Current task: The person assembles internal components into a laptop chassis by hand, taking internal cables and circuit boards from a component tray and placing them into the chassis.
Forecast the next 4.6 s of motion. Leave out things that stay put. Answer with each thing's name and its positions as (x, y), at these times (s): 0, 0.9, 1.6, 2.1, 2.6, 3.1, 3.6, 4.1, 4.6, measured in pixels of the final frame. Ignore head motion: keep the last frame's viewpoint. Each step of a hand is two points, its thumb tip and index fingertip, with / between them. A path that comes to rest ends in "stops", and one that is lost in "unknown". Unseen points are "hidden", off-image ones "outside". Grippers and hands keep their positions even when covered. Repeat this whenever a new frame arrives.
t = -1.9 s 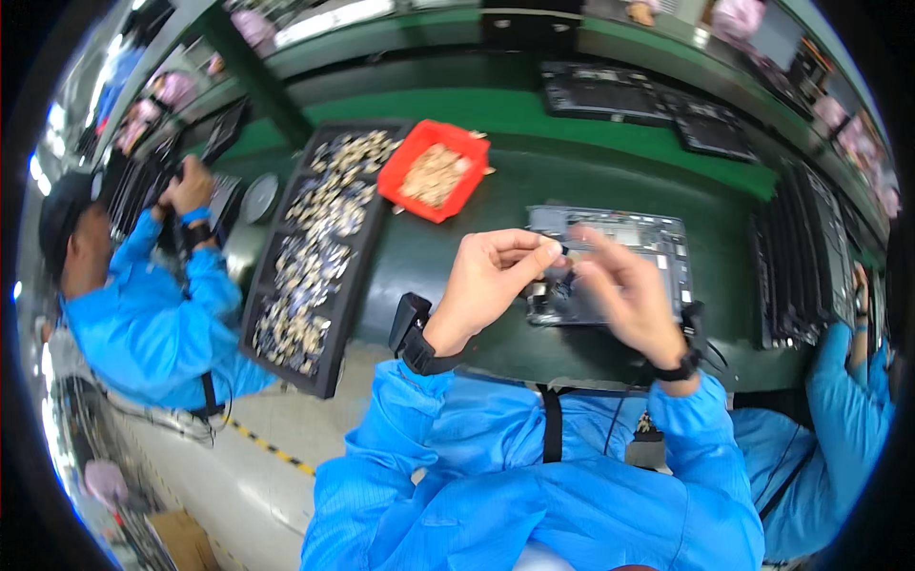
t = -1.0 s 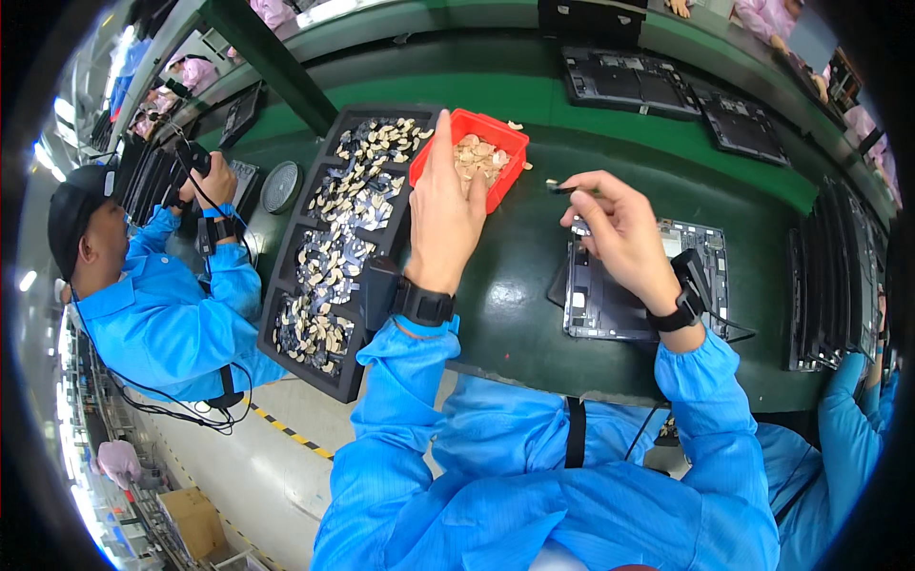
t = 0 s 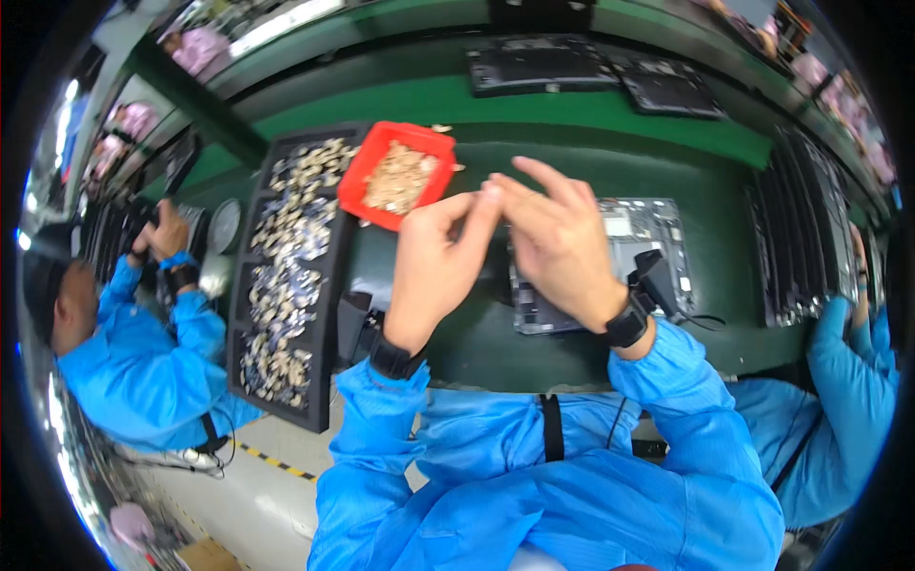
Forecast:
dark grey laptop chassis: (603, 266) (590, 321) stops
black flex cable with small board: (558, 234) (632, 274) (626, 279) stops
left hand: (490, 198)/(492, 203) (613, 299)/(623, 269) stops
right hand: (511, 216)/(492, 187) (643, 269)/(642, 268) (637, 268)/(636, 272) stops

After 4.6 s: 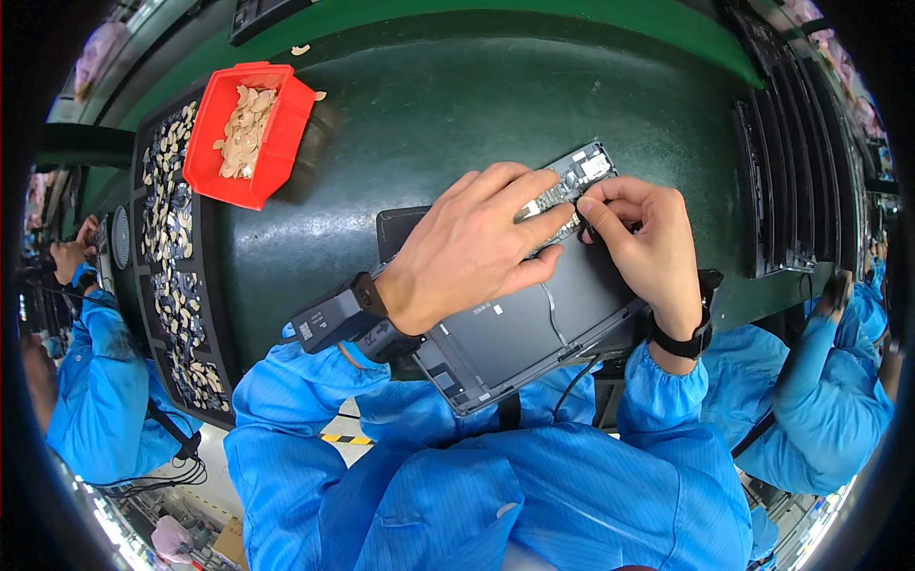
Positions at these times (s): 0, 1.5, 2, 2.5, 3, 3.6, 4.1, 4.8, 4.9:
dark grey laptop chassis: (522, 280) (527, 281) (536, 275) (536, 275) (536, 275) (519, 257) (529, 305) outside outside
black flex cable with small board: (579, 214) (615, 236) (666, 251) (666, 240) (669, 241) (644, 261) (644, 261) hidden hidden
left hand: (548, 253)/(565, 214) (549, 250)/(570, 213) (604, 249)/(611, 232) (598, 244)/(605, 228) (604, 242)/(611, 226) (601, 346)/(597, 231) (474, 396)/(411, 287) (474, 322)/(472, 291) (478, 326)/(475, 297)
right hand: (587, 201)/(585, 207) (639, 204)/(643, 194) (667, 195)/(664, 190) (654, 203)/(652, 200) (652, 205)/(647, 202) (627, 215)/(631, 214) (631, 291)/(651, 283) outside outside

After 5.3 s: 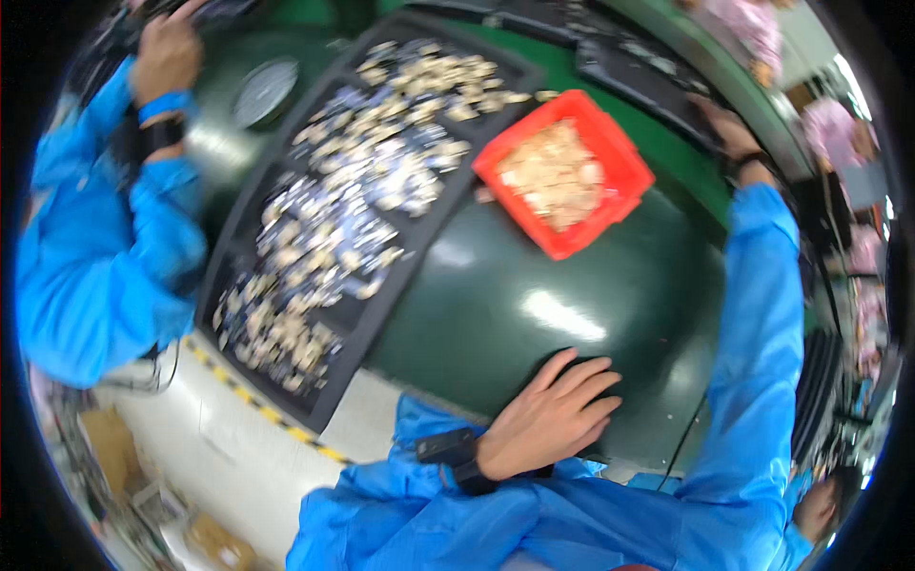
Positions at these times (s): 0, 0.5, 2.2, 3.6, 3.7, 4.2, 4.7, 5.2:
dark grey laptop chassis: (650, 89) (780, 213) (680, 371) stops
black flex cable with small board: hidden hidden hidden hidden hidden (274, 228) (468, 280) (670, 337)
left hand: (602, 426)/(613, 403) (511, 327)/(512, 310) (608, 529)/(600, 510) (324, 231)/(316, 213) (324, 231)/(315, 213) (297, 221)/(290, 210) (583, 336)/(581, 315) (662, 326)/(665, 294)
right hand: (693, 105)/(690, 103) (841, 280)/(841, 262) (441, 467)/(487, 465) (592, 392)/(581, 395) (590, 392)/(580, 393) (588, 389)/(576, 390) (592, 407)/(646, 368) (684, 351)/(667, 317)

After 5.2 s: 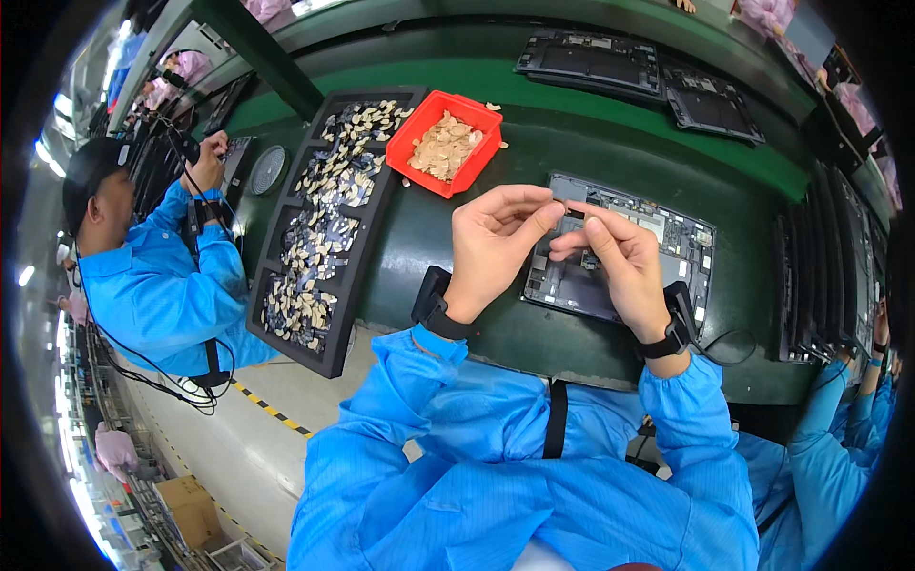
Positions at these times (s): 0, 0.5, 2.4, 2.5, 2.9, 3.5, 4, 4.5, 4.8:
dark grey laptop chassis: (622, 257) (622, 257) (622, 257) (622, 257) (622, 257) (602, 309) (590, 337) stops
black flex cable with small board: (570, 217) (578, 230) (551, 220) (558, 214) (576, 223) (700, 326) (660, 306) stops
left hand: (553, 208)/(547, 184) (561, 219)/(563, 195) (498, 186)/(494, 172) (481, 163)/(473, 152) (566, 208)/(562, 222) (630, 300)/(655, 260) (625, 316)/(649, 293) (620, 321)/(642, 297) (621, 321)/(643, 297)
right hand: (587, 222)/(561, 202) (586, 228)/(569, 201) (565, 235)/(548, 224) (569, 231)/(552, 218) (589, 225)/(582, 203) (705, 333)/(707, 318) (671, 300)/(672, 296) (668, 303)/(667, 305) (667, 304)/(667, 306)

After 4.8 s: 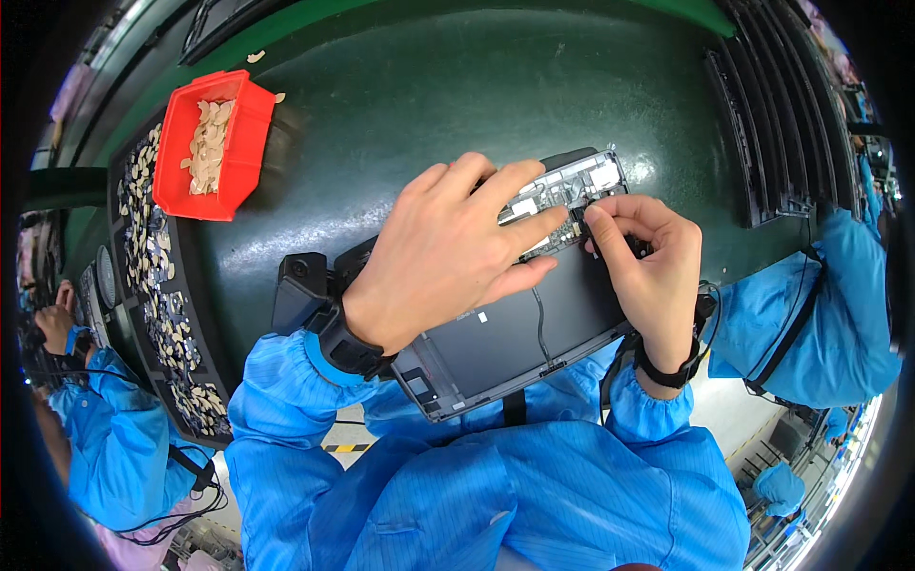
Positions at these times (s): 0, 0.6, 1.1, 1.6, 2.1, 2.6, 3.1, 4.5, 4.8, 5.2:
dark grey laptop chassis: (500, 290) (498, 290) (501, 289) (507, 278) (507, 278) (498, 264) (565, 55) hidden hidden hidden
dark grey laptop chassis: outside outside outside outside outside outside outside hidden (561, 100) (539, 136)
black flex cable with small board: (579, 216) (578, 220) (600, 229) (621, 229) (610, 230) (590, 208) hidden hidden hidden hidden
left hand: (534, 259)/(554, 219) (533, 261)/(557, 225) (541, 250)/(554, 219) (610, 264)/(613, 240) (608, 260)/(618, 245) (576, 334)/(594, 258) (521, 356)/(515, 264) (203, 348)/(193, 344) (175, 290)/(165, 286) (173, 287)/(161, 284)
right hand: (593, 213)/(593, 213) (587, 212)/(587, 211) (629, 208)/(629, 170) (679, 204)/(674, 169) (657, 219)/(651, 198) (631, 232)/(632, 220) (701, 56)/(678, 37) unknown

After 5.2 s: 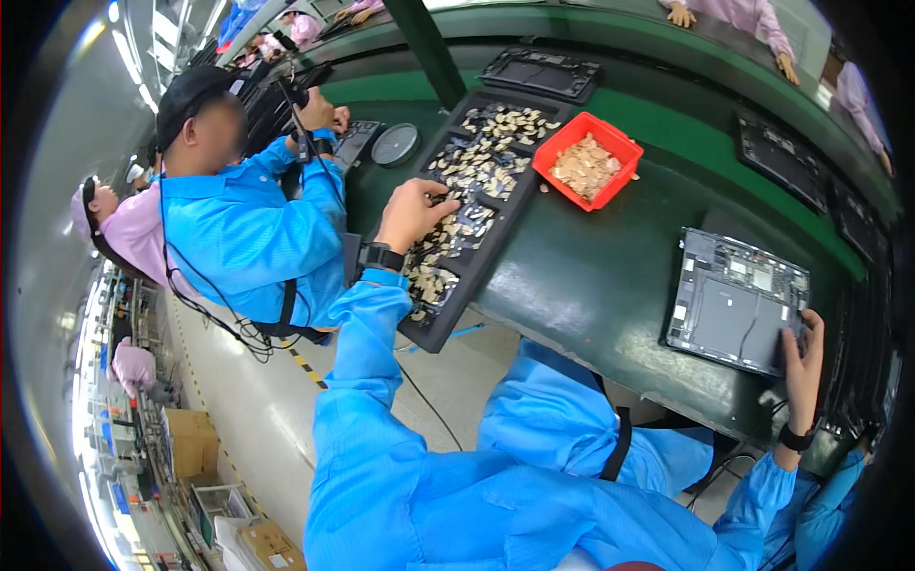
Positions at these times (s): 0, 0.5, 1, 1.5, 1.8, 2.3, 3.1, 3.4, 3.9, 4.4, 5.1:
black flex cable with small board: (437, 200) (498, 178) (672, 253) (679, 262) (683, 269) (691, 279) (690, 258) (699, 244) (683, 274) (735, 311) (789, 358)
left hand: (457, 204)/(442, 194) (504, 187)/(503, 176) (679, 291)/(679, 275) (697, 283)/(694, 275) (697, 262)/(701, 250) (680, 283)/(690, 262) (628, 189)/(624, 172) (677, 250)/(685, 233) (670, 274)/(686, 258) (685, 228)/(676, 227) (767, 365)/(760, 349)
right hand: (792, 332)/(802, 312) (776, 313)/(775, 300) (691, 273)/(677, 262) (714, 267)/(702, 258) (715, 281)/(704, 265) (688, 296)/(680, 281) (694, 252)/(686, 243) (690, 256)/(685, 232) (680, 284)/(672, 285) (700, 259)/(698, 223) (807, 360)/(800, 340)

